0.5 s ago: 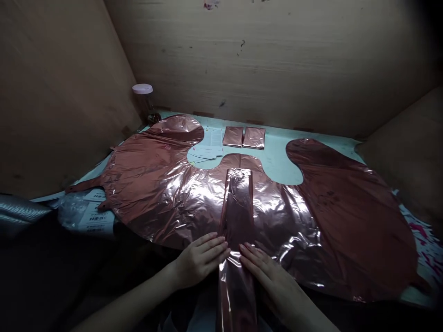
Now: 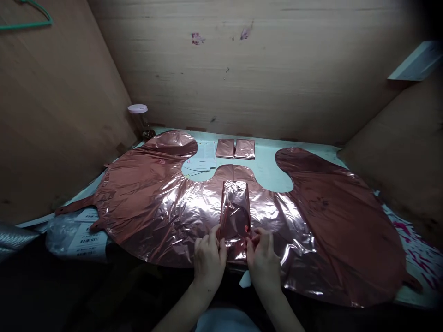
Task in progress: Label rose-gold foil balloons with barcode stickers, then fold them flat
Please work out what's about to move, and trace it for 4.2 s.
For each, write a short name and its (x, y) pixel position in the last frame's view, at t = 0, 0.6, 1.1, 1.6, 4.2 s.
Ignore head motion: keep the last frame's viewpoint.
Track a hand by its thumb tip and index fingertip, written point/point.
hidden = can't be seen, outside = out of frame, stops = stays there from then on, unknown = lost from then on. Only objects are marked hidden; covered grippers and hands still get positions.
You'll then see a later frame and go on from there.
rose-gold foil balloon: (235, 221) (233, 262) (234, 249) (233, 220) (271, 136)
left hand: (220, 240)/(221, 228) (221, 289)/(234, 265) (223, 252)/(226, 253) (220, 222)/(218, 229) (219, 168)/(219, 160)
right hand: (250, 237)/(251, 231) (250, 303)/(239, 264) (249, 261)/(241, 256) (248, 218)/(247, 222) (263, 146)/(267, 143)

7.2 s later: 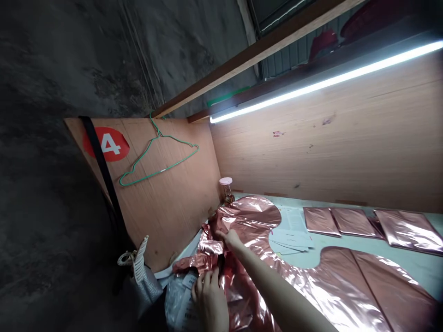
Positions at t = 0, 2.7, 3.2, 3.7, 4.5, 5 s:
rose-gold foil balloon: (325, 300) hidden hidden outside outside (396, 302)
left hand: (214, 282)/(215, 266) outside (422, 172)/(425, 200) (263, 221)/(257, 232) outside/(369, 327) outside

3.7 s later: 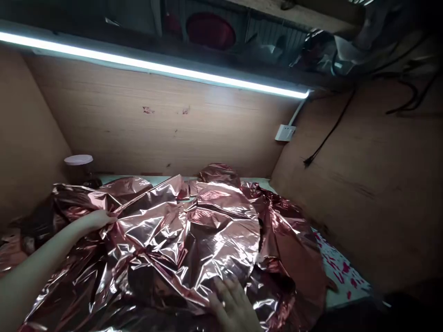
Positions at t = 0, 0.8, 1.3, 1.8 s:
rose-gold foil balloon: (204, 240) (209, 239) (197, 231) (197, 262)
left hand: (120, 204)/(111, 218) (185, 279)/(184, 251) (202, 257)/(209, 245) (211, 298)/(215, 286)
right hand: (214, 311)/(213, 293) (275, 215)/(281, 210) (242, 191)/(243, 193) (281, 262)/(280, 260)

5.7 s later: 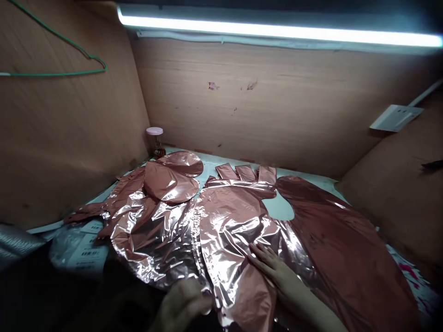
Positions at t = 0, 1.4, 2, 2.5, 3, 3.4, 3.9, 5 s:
rose-gold foil balloon: (232, 244) (234, 225) (239, 240) (238, 234) (241, 233) (241, 231) (240, 231) (234, 229)
left hand: outside/(211, 285) (236, 255)/(242, 236) (211, 264)/(209, 240) (201, 225)/(201, 233) (198, 224)/(197, 232) (238, 246)/(241, 229) (235, 247)/(231, 223) (236, 249)/(234, 224)
right hand: (262, 270)/(246, 252) (262, 235)/(262, 239) (269, 272)/(256, 269) (255, 232)/(258, 237) (267, 239)/(266, 239) (272, 232)/(269, 228) (262, 234)/(259, 222) (255, 213)/(254, 204)

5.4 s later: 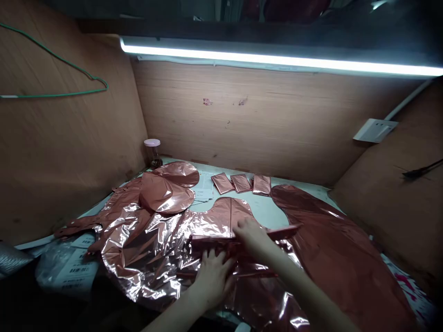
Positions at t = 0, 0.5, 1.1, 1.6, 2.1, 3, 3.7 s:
rose-gold foil balloon: (239, 254) (247, 269) (238, 281) (226, 290) (229, 254) (225, 319) (226, 272)
left hand: (236, 273)/(237, 262) (223, 262)/(227, 246) (229, 271)/(236, 245) (208, 322)/(226, 301) (213, 270)/(215, 270) (212, 328)/(222, 321) (213, 276)/(213, 263)
right hand: (238, 237)/(233, 235) (250, 284)/(235, 270) (258, 329)/(248, 282) (242, 324)/(226, 309) (238, 268)/(237, 272) outside/(228, 319) (241, 272)/(242, 255)

